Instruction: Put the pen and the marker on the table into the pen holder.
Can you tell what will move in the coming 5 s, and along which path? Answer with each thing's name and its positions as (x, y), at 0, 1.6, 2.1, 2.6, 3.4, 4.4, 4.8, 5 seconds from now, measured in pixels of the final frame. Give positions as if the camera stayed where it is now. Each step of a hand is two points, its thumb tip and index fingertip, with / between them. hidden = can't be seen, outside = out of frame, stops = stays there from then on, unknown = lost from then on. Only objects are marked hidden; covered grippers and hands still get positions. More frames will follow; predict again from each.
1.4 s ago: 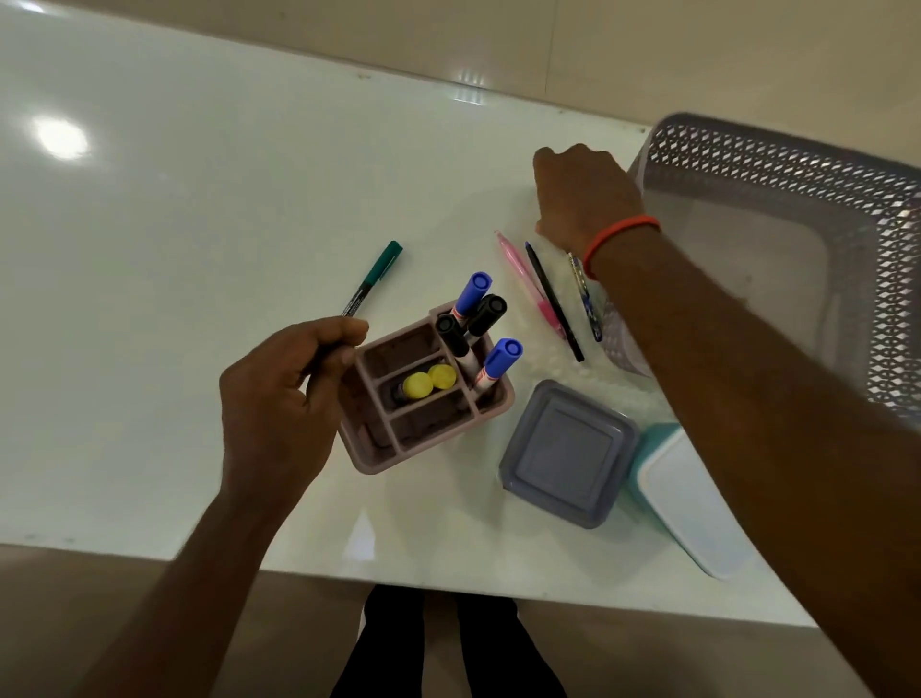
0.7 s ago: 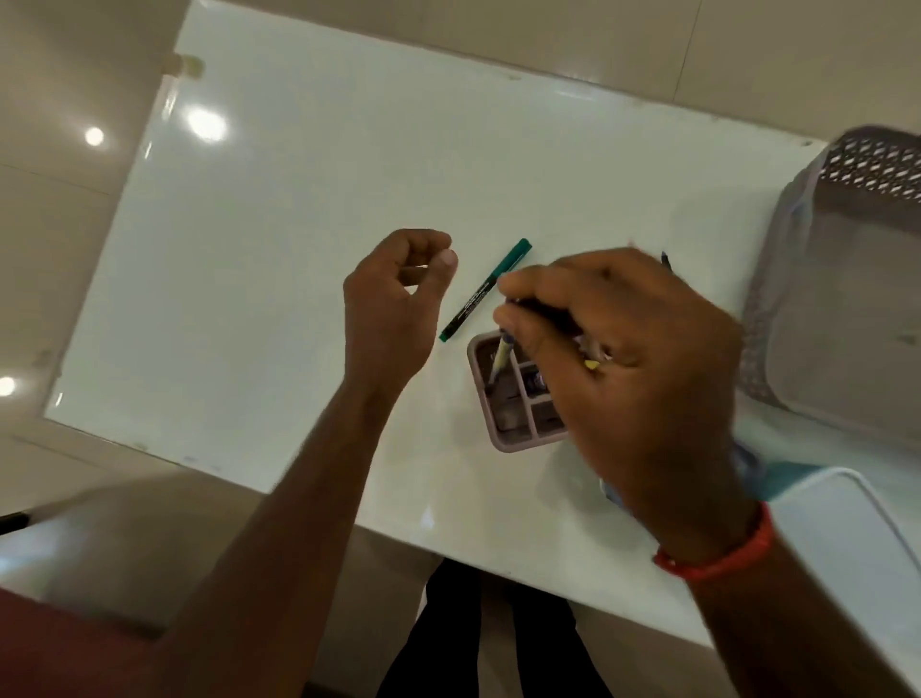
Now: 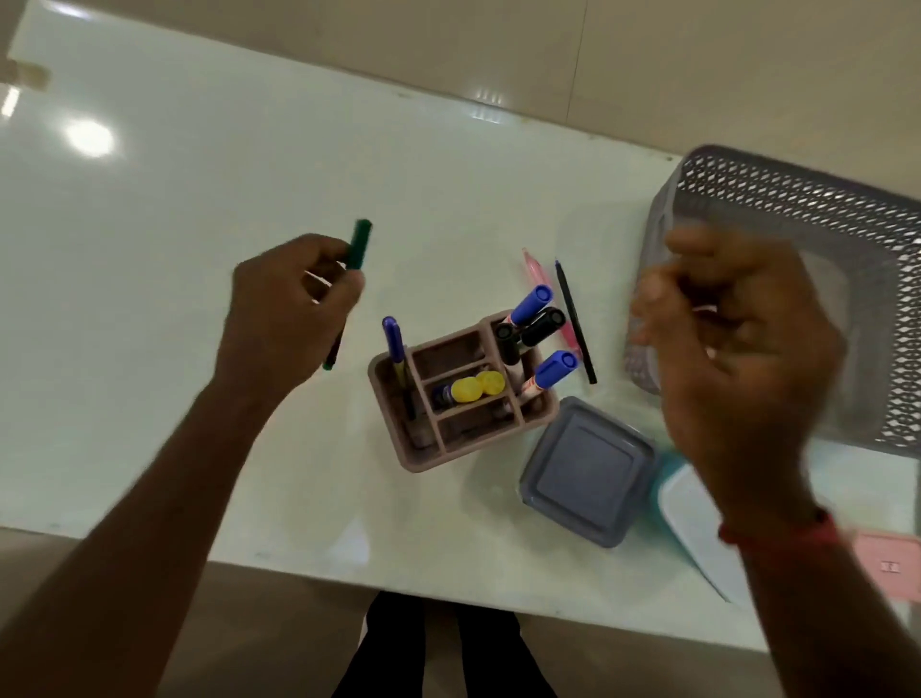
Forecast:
green pen: (347, 292) (378, 365) (378, 365) (378, 365) (378, 365) (378, 365) (378, 362) (380, 358)
pink pen: (548, 298) hidden hidden (403, 387) (385, 401) (385, 401) (401, 390) (409, 386)
thin black pen: (576, 321) hidden hidden (367, 409) (351, 387) (412, 401) (414, 396) (416, 395)

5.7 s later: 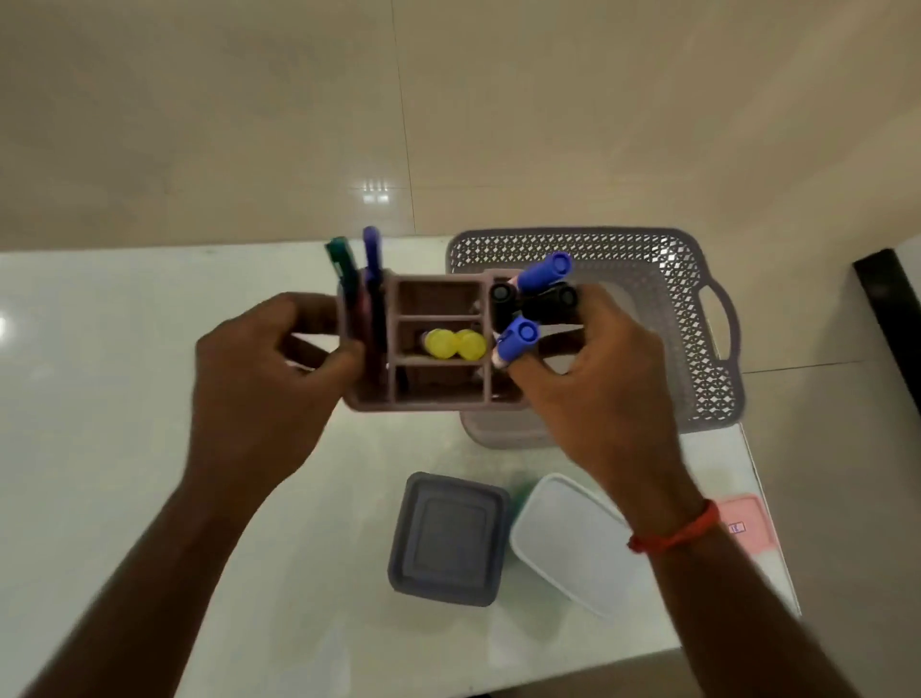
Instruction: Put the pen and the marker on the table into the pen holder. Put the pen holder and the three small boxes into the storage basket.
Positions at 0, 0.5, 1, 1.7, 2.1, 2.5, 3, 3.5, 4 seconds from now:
blue ballpoint pen: (374, 269) (558, 242) stops
green pen: (347, 276) (542, 232) stops
pink pen: (363, 317) (522, 261) (530, 243) stops
mauve pen holder: (439, 343) (533, 311) (508, 293) stops
grey square box: (450, 538) (450, 538) (450, 538) (450, 538) (471, 535) (507, 550) (677, 441) (699, 366) (652, 369)
teal box with white lid: (576, 543) (576, 543) (576, 543) (576, 543) (693, 437) (637, 284) (608, 270) stops
left hand: (358, 344)/(357, 313) (509, 254)/(519, 243) (487, 261)/(465, 245) (482, 554)/(461, 486) (486, 624)/(500, 491) (520, 640)/(538, 502) (691, 535)/(694, 373) (725, 431)/(713, 327) (673, 414)/(658, 358)
right hand: (496, 342)/(524, 298) (539, 347)/(574, 329) (499, 349)/(541, 327) (544, 631)/(548, 496) (671, 520)/(689, 384) (639, 335)/(631, 266) (613, 318)/(584, 274) (857, 317)/(871, 307) (702, 546)/(699, 487)

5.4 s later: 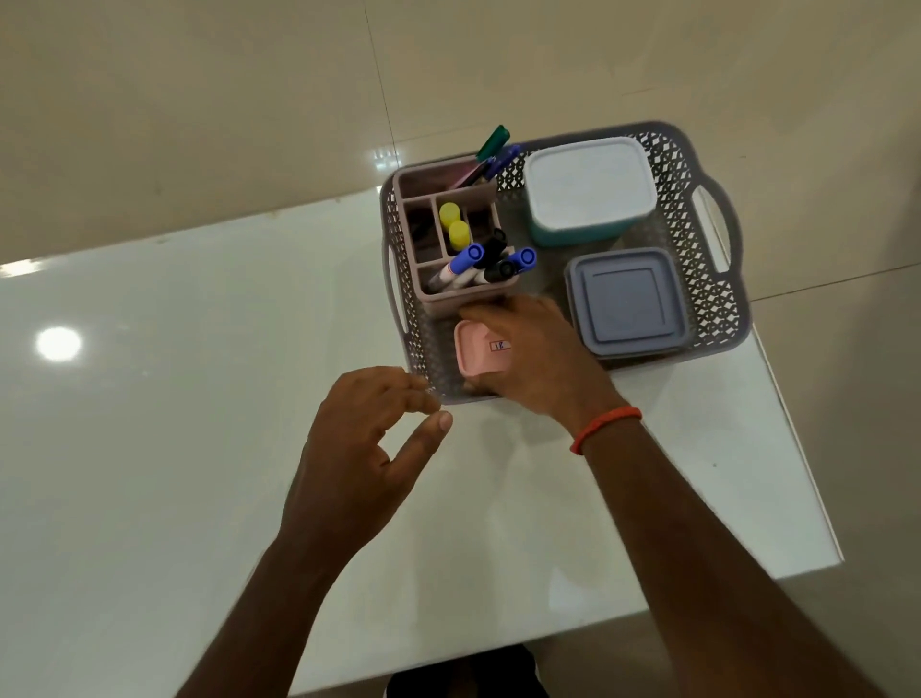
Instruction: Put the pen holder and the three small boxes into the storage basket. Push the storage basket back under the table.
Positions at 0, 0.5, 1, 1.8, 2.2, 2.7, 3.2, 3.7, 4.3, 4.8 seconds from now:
left hand: (443, 416)/(433, 410) (469, 393)/(454, 371) unknown
right hand: (465, 382)/(460, 308) (464, 387)/(478, 340) unknown

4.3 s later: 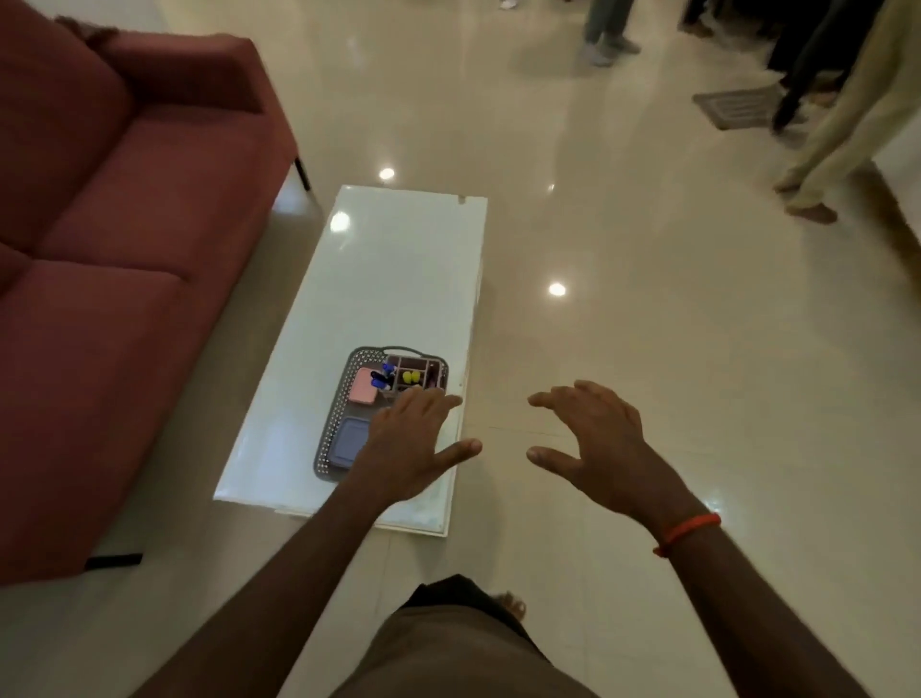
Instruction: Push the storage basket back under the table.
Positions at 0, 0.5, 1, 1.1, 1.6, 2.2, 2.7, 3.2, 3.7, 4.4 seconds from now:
blue ballpoint pen: (420, 393) (420, 393) (420, 393) (420, 393) (420, 393) (423, 405) (459, 387) hidden hidden hidden
green pen: (431, 395) (431, 395) (431, 395) (431, 395) (431, 395) (433, 404) (469, 386) (536, 410) (599, 432) (526, 431)
pink pen: (429, 387) (429, 387) (429, 387) (429, 387) (429, 387) (432, 392) (465, 375) hidden hidden (525, 419)
mauve pen holder: (412, 376) (412, 376) (412, 376) (412, 376) (412, 376) (412, 382) (441, 368) (533, 389) (568, 411) (502, 416)
grey square box: (351, 442) (351, 442) (351, 442) (351, 442) (351, 442) (359, 443) (391, 435) (489, 462) (520, 478) (463, 471)
teal box with white lid: (412, 447) (412, 447) (412, 447) (412, 447) (412, 447) (412, 449) (449, 436) (553, 462) (581, 480) (509, 472)
small pink box: (364, 384) (364, 384) (364, 384) (364, 384) (364, 384) (364, 386) (391, 375) (483, 400) (515, 420) (460, 421)
grey perforated storage basket: (381, 413) (381, 413) (381, 413) (381, 413) (381, 413) (390, 414) (425, 403) (518, 428) (549, 448) (487, 446)
left hand: (479, 439)/(457, 403) (490, 378)/(448, 378) (445, 374)/(415, 402) (430, 376)/(409, 412) (379, 445)/(369, 472) (369, 458)/(360, 486) (406, 455)/(403, 466) (513, 500)/(511, 498) (542, 511)/(548, 513) (476, 493)/(483, 500)
right hand: (529, 448)/(530, 393) (530, 336)/(508, 304) (476, 293)/(450, 283) (463, 290)/(439, 283) (412, 333)/(406, 332) (401, 350)/(402, 360) (423, 341)/(423, 349) (523, 370)/(510, 370) (552, 386)/(541, 392) (493, 390)/(490, 394)

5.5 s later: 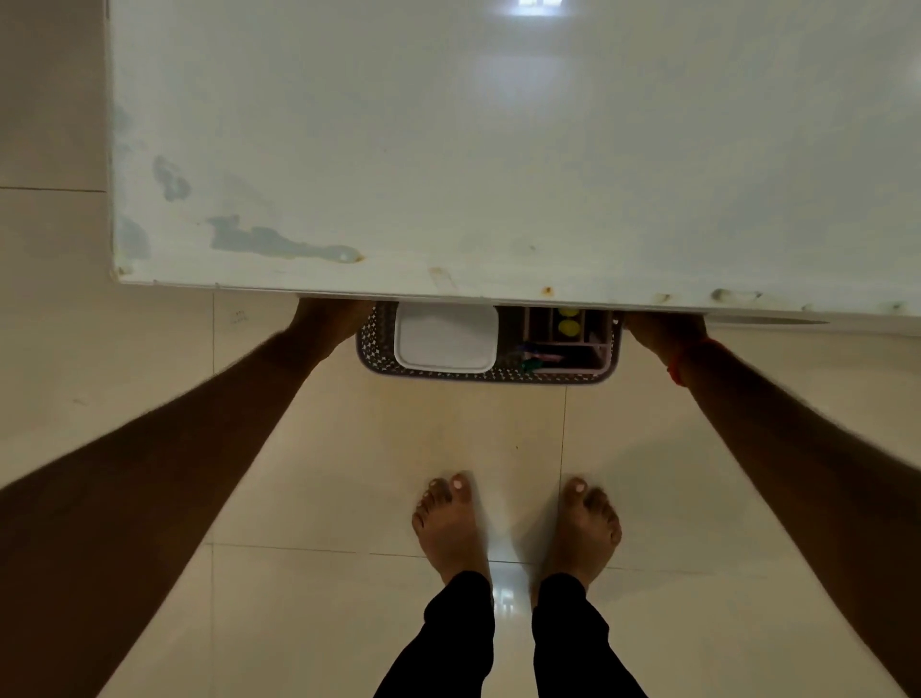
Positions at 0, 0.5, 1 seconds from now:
left hand: (391, 397)/(393, 368) (437, 464)/(439, 452) (439, 470)/(437, 453)
right hand: (607, 425)/(601, 413) (582, 467)/(585, 455) (598, 481)/(600, 463)

